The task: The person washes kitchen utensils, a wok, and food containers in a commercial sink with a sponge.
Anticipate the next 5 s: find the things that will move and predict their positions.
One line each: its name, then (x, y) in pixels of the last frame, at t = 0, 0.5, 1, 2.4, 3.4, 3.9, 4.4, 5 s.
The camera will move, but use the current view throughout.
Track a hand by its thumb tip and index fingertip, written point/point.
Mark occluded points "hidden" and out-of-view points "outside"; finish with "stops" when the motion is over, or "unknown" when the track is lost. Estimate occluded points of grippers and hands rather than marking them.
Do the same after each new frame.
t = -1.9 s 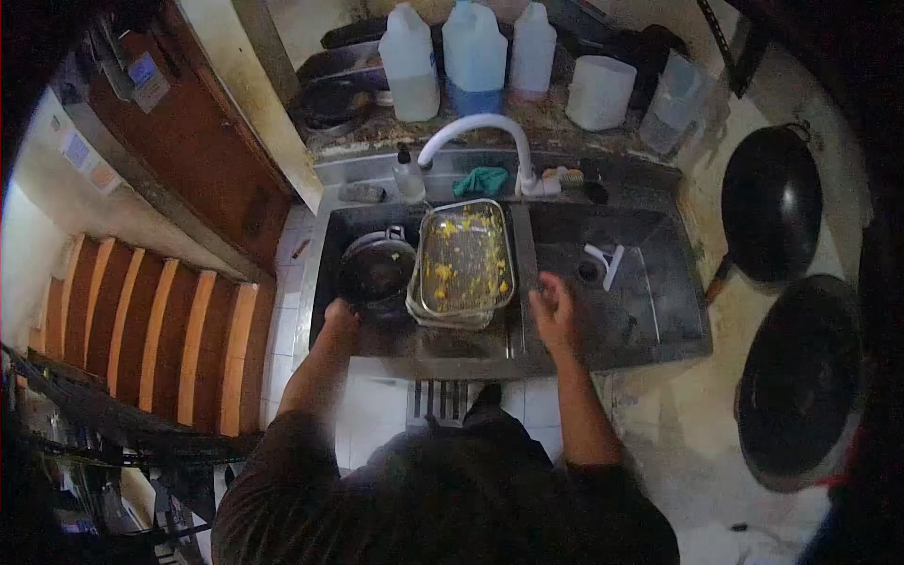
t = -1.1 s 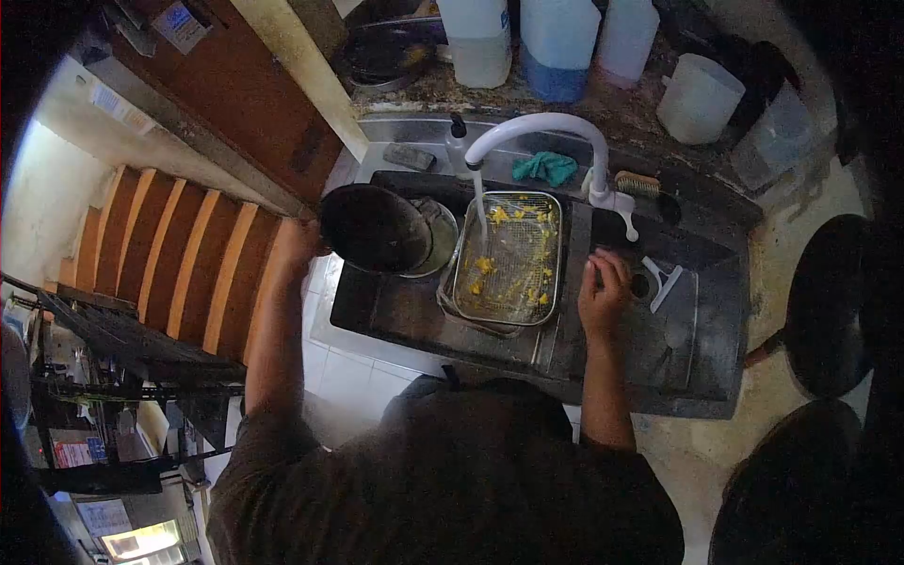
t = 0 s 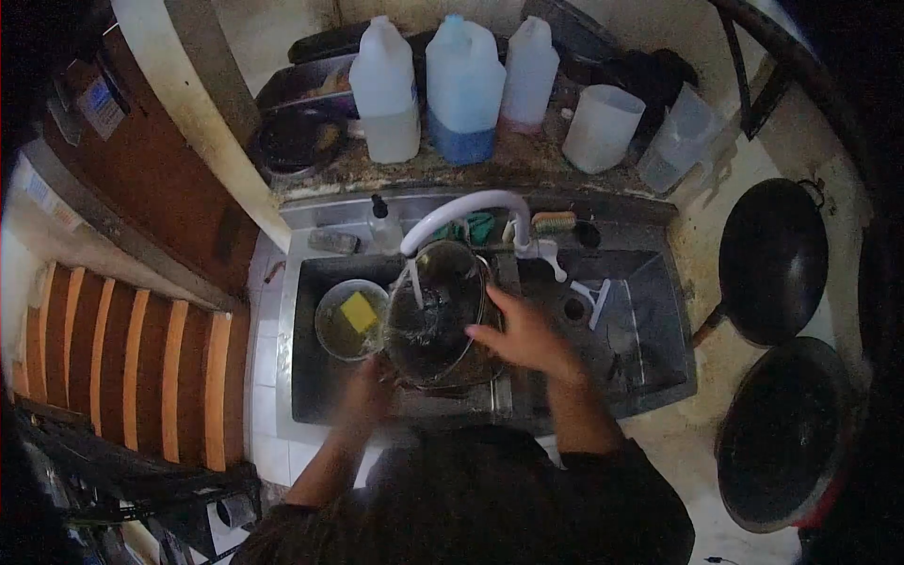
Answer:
small black wok: (435, 311) (404, 315) (391, 329) (325, 362) (319, 319) (352, 319) (401, 328) (436, 317)
white cut-off plastic jug: (602, 129) (612, 133) (605, 301) (553, 378) stops
yellow-green scrubbing sponge: hidden hidden hidden (565, 348) (293, 334) (315, 317) (542, 306) hidden
left hand: (376, 357)/(386, 353) (365, 377)/(368, 375) (350, 399)/(348, 391) (282, 413)/(283, 406) (283, 360)/(284, 356) (315, 357)/(318, 344) (342, 357)/(348, 347) (385, 357)/(391, 350)
right hand: (480, 327)/(490, 287) (612, 140)/(622, 119) (615, 334)/(621, 331) (576, 356)/(576, 333) (294, 340)/(296, 312) (310, 333)/(311, 303) (542, 314)/(548, 297) (464, 330)/(485, 299)

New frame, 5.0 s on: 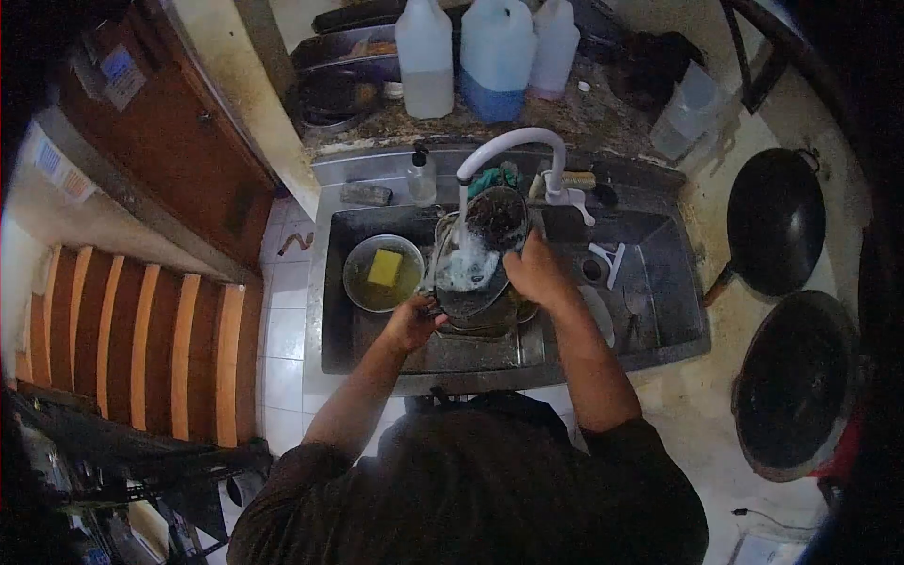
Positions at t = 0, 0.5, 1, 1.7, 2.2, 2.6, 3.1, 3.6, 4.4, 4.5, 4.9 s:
small black wok: (480, 251) (403, 224) (419, 232) (493, 268) (468, 247) (440, 235) (438, 257) (407, 233) (436, 226) (420, 218) (423, 238)
left hand: (425, 298)/(430, 292) (353, 262)/(349, 239) (353, 292)/(360, 255) (421, 286)/(434, 268) (384, 255)/(392, 243) (360, 241)/(386, 233) (356, 235)/(367, 227) (349, 214)/(346, 192) (357, 225)/(378, 221) (339, 217)/(350, 210) (360, 264)/(377, 261)
right hand: (514, 255)/(530, 230) (450, 246)/(443, 248) (466, 224)/(462, 215) (539, 266)/(523, 256) (524, 225)/(502, 222) (517, 211)/(493, 217) (538, 217)/(494, 215) (479, 248)/(492, 236) (511, 224)/(527, 219) (491, 237)/(487, 233) (473, 228)/(474, 225)

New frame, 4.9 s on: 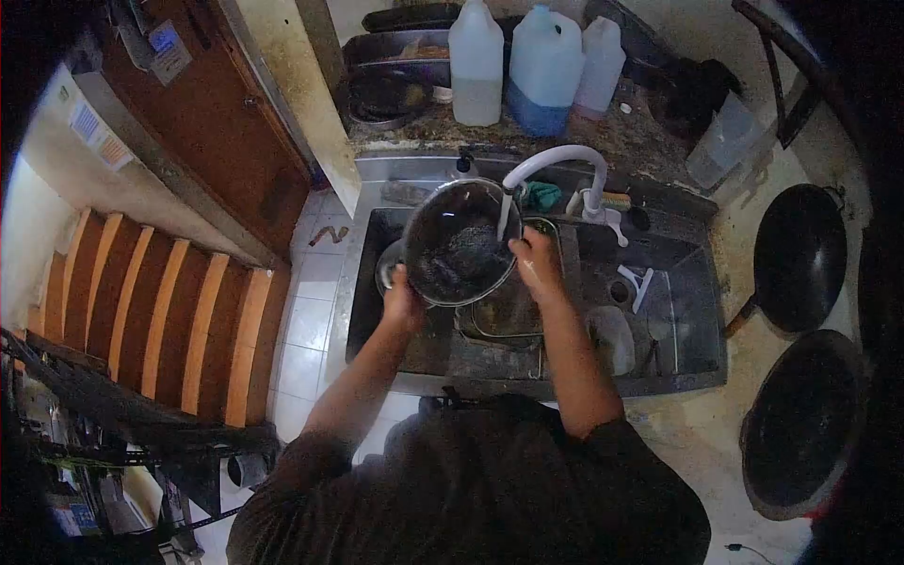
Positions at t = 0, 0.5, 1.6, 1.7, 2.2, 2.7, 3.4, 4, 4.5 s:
small black wok: (462, 242) (438, 211) (378, 256) (378, 257) (359, 266) (360, 272) (369, 282) (387, 279) (417, 228)
clear plastic bag: hidden hidden (456, 270) (448, 271) (434, 284) (491, 298) (432, 313) (496, 333) (653, 466)
left hand: (397, 260)/(414, 259) (383, 243)/(392, 231) (334, 289)/(340, 282) (335, 289)/(341, 280) (319, 304)/(324, 295) (320, 309)/(325, 300) (327, 313)/(334, 304) (340, 308)/(349, 303) (378, 270)/(360, 261)
right hand: (512, 238)/(512, 235) (490, 250)/(491, 248) (472, 289)/(468, 282) (463, 288)/(461, 284) (435, 264)/(451, 271) (511, 242)/(534, 255) (439, 304)/(458, 310) (558, 312)/(567, 311) (644, 487)/(665, 480)

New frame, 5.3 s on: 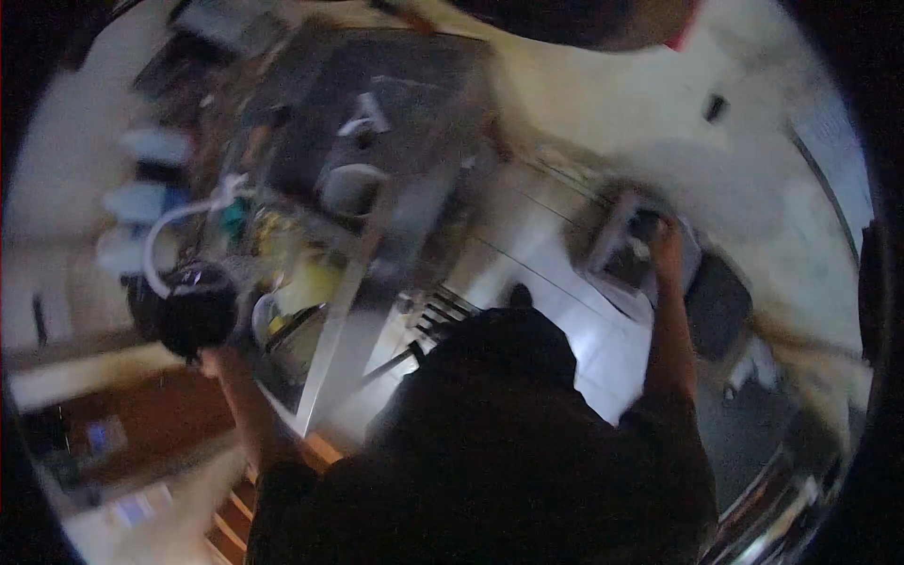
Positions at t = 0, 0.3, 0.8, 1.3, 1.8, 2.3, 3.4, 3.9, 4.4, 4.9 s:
small black wok: (195, 311) (171, 337) (224, 339) (275, 274) hidden hidden (138, 1) outside (194, 1) (167, 38)
gray trash bin swing lid: (643, 247) (635, 245) (662, 266) (662, 266) hidden hidden hidden hidden hidden hidden
left hand: (228, 353)/(218, 353) (177, 373)/(160, 378) (223, 388)/(222, 379) (260, 318)/(276, 296) (339, 365)/(352, 359) (345, 372)/(357, 359) (305, 343)/(312, 329) (313, 337)/(319, 324) (291, 363)/(305, 362) (278, 279)/(289, 288)
right hand: (653, 228)/(663, 216) (608, 244)/(619, 227) (473, 246)/(473, 214) (401, 259)/(396, 228) unknown

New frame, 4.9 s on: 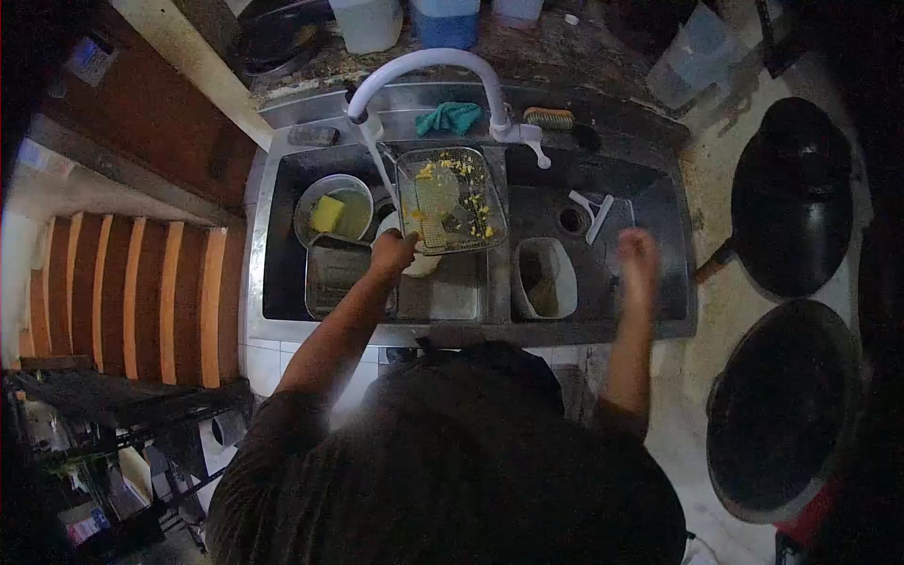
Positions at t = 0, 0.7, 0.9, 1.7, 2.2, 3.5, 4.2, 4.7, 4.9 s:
wire mesh basket: (449, 199) (431, 210) (394, 204) hidden hidden hidden hidden hidden hidden
rectangular steel tray: (346, 278) (352, 277) (344, 271) (283, 237) (416, 206) (281, 201) (385, 208) (387, 189) (339, 191)
yellow-green scrubbing sponge: (542, 295) (542, 295) (542, 295) (542, 295) hidden (283, 242) hidden hidden hidden
left hand: (416, 233)/(408, 245) (321, 267)/(304, 262) (309, 268)/(302, 267) (229, 290)/(222, 277) (358, 248)/(369, 248) (225, 225)/(224, 210) (302, 220)/(307, 216) (345, 218)/(359, 217) (284, 234)/(310, 216)
right hand: (624, 234)/(624, 235) (460, 267)/(464, 254) (444, 239)/(442, 234) (435, 223)/(435, 213) (509, 251)/(513, 240) (286, 248)/(262, 234) (522, 229)/(531, 222) (428, 173)/(434, 131) (403, 158)/(397, 139)

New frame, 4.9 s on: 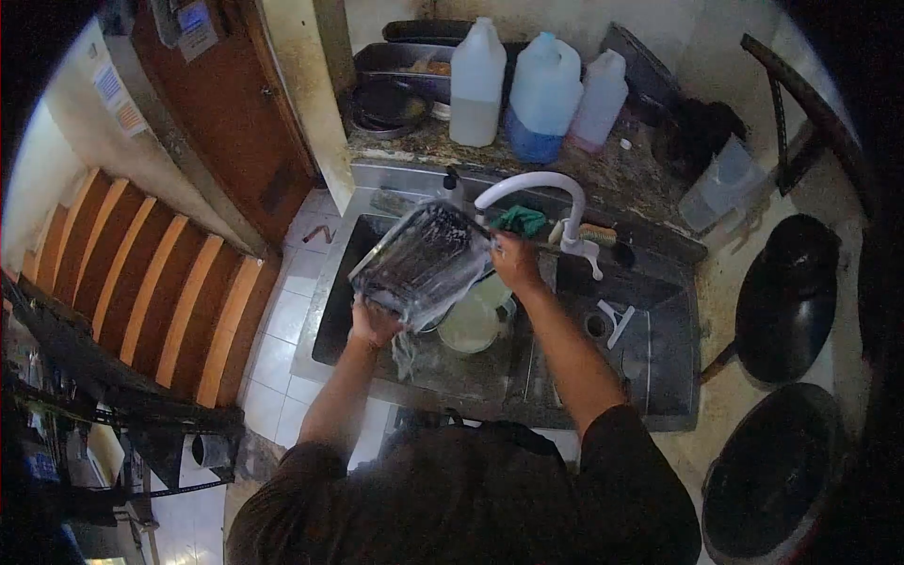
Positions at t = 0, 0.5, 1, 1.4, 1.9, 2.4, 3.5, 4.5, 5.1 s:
rectangular steel tray: (427, 264) (431, 266) (438, 260) (447, 269) (429, 268) (430, 251) (469, 280) (288, 309) (309, 334)
left hand: (365, 287)/(391, 278) (370, 299)/(379, 286) (374, 285)/(411, 290) (375, 276)/(398, 271) (353, 276)/(365, 270) (380, 279)/(389, 280) (404, 272)/(404, 268) (267, 357)/(258, 354) (301, 387)/(294, 385)
right hand: (494, 251)/(492, 234) (486, 215)/(484, 213) (495, 213)/(502, 222) (539, 229)/(520, 234) (497, 250)/(497, 241) (478, 244)/(484, 222) (522, 313)/(523, 305) (456, 280)/(479, 274) (458, 260)/(451, 263)

